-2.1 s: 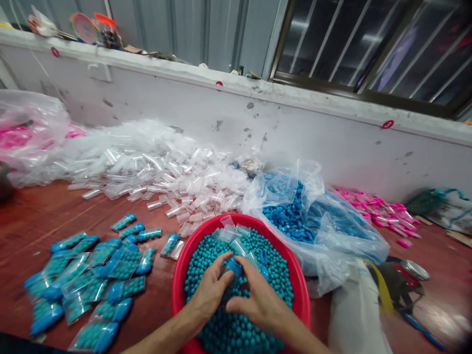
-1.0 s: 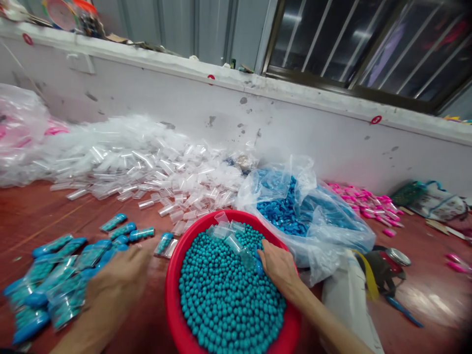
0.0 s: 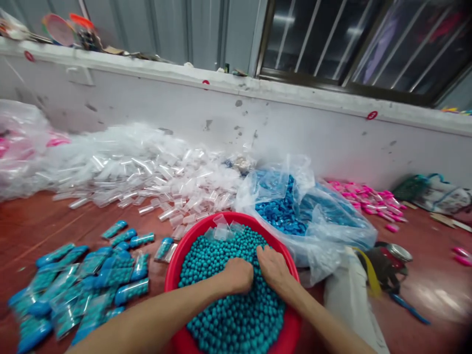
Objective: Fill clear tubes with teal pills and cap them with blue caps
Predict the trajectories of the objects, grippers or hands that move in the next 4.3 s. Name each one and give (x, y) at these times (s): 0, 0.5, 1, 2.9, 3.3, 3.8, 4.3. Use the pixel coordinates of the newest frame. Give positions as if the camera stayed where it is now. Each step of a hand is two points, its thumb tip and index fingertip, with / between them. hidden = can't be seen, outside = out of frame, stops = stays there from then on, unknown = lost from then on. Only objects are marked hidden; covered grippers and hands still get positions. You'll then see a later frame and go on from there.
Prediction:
clear plastic tube: (241, 259) (246, 266) hidden (232, 276) (230, 279) (230, 274) (232, 284)
left hand: (258, 279)/(257, 277) (255, 260)/(251, 265) unknown
right hand: (266, 257)/(259, 257) (261, 254)/(258, 256) (260, 258)/(254, 257) (244, 269)/(233, 268) (245, 265)/(239, 260) (241, 262)/(237, 250) (225, 302)/(226, 261)

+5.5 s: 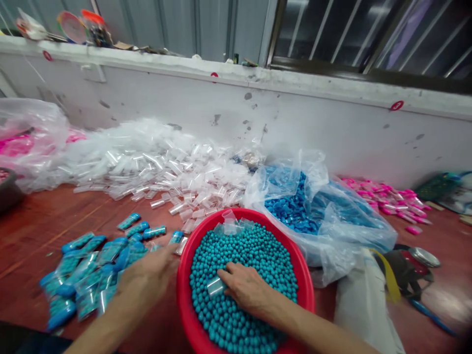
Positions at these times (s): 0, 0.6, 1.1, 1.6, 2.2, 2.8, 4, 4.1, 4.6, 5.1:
clear plastic tube: (216, 286) hidden hidden hidden hidden hidden hidden hidden hidden (239, 261)
handful of blue caps: hidden hidden hidden hidden (295, 204) (298, 205) (261, 242) stops
left hand: (177, 260)/(181, 249) (217, 278)/(225, 261) (268, 256)/(276, 248) (280, 232)/(286, 234) (278, 201)/(277, 202) (285, 193)/(282, 197) (232, 244)/(236, 243) (222, 262)/(224, 255) (225, 282)/(225, 283) (252, 266)/(247, 265)
right hand: (226, 292)/(221, 282) (289, 207)/(288, 204) unknown

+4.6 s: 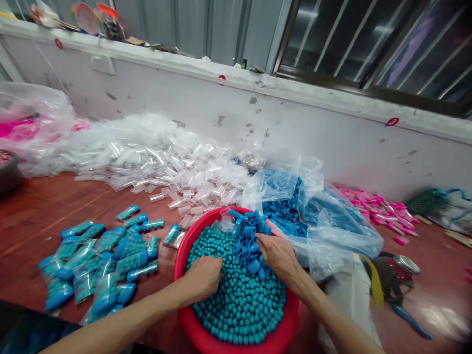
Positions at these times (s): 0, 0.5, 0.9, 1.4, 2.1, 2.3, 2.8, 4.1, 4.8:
clear plastic tube: hidden (234, 257) (223, 268) (224, 264) (224, 267) (223, 266) (224, 263) (224, 263) (223, 271)
blue cap: hidden hidden hidden (233, 249) (231, 258) (230, 257) (232, 254) (228, 254) (223, 256)
left hand: (220, 275)/(219, 276) (246, 262)/(241, 261) (234, 260)/(230, 260) (231, 262)/(228, 257) (229, 267)/(234, 246) (230, 265)/(233, 248) (230, 273)/(232, 247) (228, 261)/(230, 244) (229, 261)/(230, 261)
right hand: (260, 241)/(254, 242) (260, 254)/(250, 247) (243, 245)/(240, 247) (237, 257)/(231, 252) (238, 263)/(228, 266) (236, 264)/(228, 269) (237, 258)/(233, 272) (223, 277)/(224, 247) (213, 289)/(220, 249)

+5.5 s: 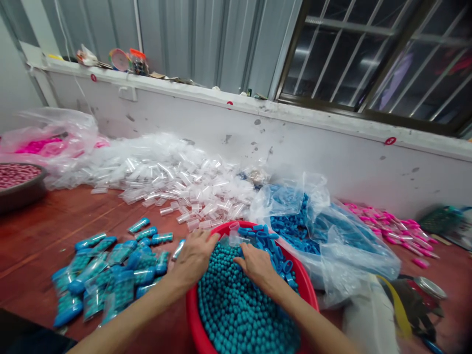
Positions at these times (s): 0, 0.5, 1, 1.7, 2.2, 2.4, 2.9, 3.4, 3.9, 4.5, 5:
clear plastic tube: (235, 237) (244, 245) (242, 259) (239, 283) (239, 286) (237, 287) (237, 285) (241, 291) (240, 293) (166, 265) (166, 265)
blue cap: hidden hidden hidden (256, 264) (245, 272) (242, 274) (241, 274) (241, 273) (238, 275) (171, 258) (171, 258)
clear plastic tube: hidden hidden hidden hidden hidden hidden hidden hidden hidden (239, 242) (241, 254)
left hand: (211, 247)/(220, 240) (228, 253)/(238, 247) (256, 278)/(250, 277) (252, 274)/(247, 272) (249, 275)/(246, 267) (247, 278)/(244, 267) (245, 276)/(245, 269) (247, 276)/(248, 269) (243, 278)/(247, 276) (214, 251)/(225, 245) (233, 256)/(237, 260)
right hand: (237, 258)/(240, 251) (257, 269)/(251, 257) (259, 269)/(252, 264) (266, 270)/(256, 260) (255, 276)/(245, 276) (252, 278)/(245, 288) (252, 272)/(253, 258) (234, 306)/(237, 263) (227, 314)/(237, 267) (263, 261)/(259, 264) (258, 269)/(254, 272)

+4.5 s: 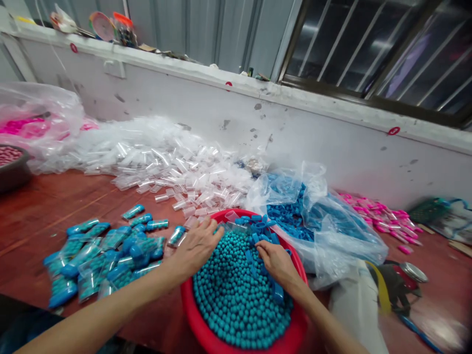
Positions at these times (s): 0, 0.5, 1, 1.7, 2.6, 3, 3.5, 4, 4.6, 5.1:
clear plastic tube: (235, 229) (236, 241) (238, 254) (236, 266) (233, 270) (235, 265) (233, 262) (236, 266) (213, 260) (129, 251)
blue cap: hidden hidden hidden (247, 248) (238, 260) (240, 254) (233, 249) (235, 250) (212, 247) (133, 243)
left hand: (209, 238)/(220, 232) (228, 242)/(232, 246) (248, 262)/(243, 259) (246, 256)/(243, 254) (236, 262)/(239, 252) (240, 262)/(241, 251) (233, 255)/(236, 242) (238, 259)/(239, 249) (204, 252)/(212, 239) (167, 237)/(178, 226)
right hand: (258, 247)/(254, 250) (252, 255)/(248, 257) (247, 253)/(239, 255) (252, 251)/(244, 241) (242, 264)/(237, 272) (248, 256)/(246, 245) (228, 280)/(230, 242) (229, 277)/(229, 247) (221, 279)/(221, 244) (221, 275)/(215, 267)

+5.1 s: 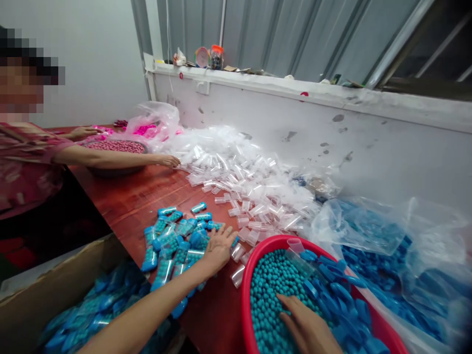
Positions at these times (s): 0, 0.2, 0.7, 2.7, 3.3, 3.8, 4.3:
bunch of capped pill tubes: (174, 250) (174, 252) (166, 255) (195, 247) stops
clear plastic tube: hidden hidden hidden (302, 281) (289, 269) (309, 315) (309, 317)
clear plastic tube: hidden hidden hidden (314, 287) (353, 305) (325, 324) hidden
left hand: (226, 244)/(236, 235) (229, 245)/(238, 238) (211, 255)/(218, 246) (300, 283)/(297, 286) (291, 274)/(288, 279) (304, 321)/(300, 320) (307, 320)/(309, 321)
right hand: (282, 317)/(273, 300) (282, 321)/(273, 306) (282, 323)/(273, 307) (315, 292)/(319, 295) (356, 313)/(356, 326) (329, 330)/(322, 327) (326, 339)/(312, 320)

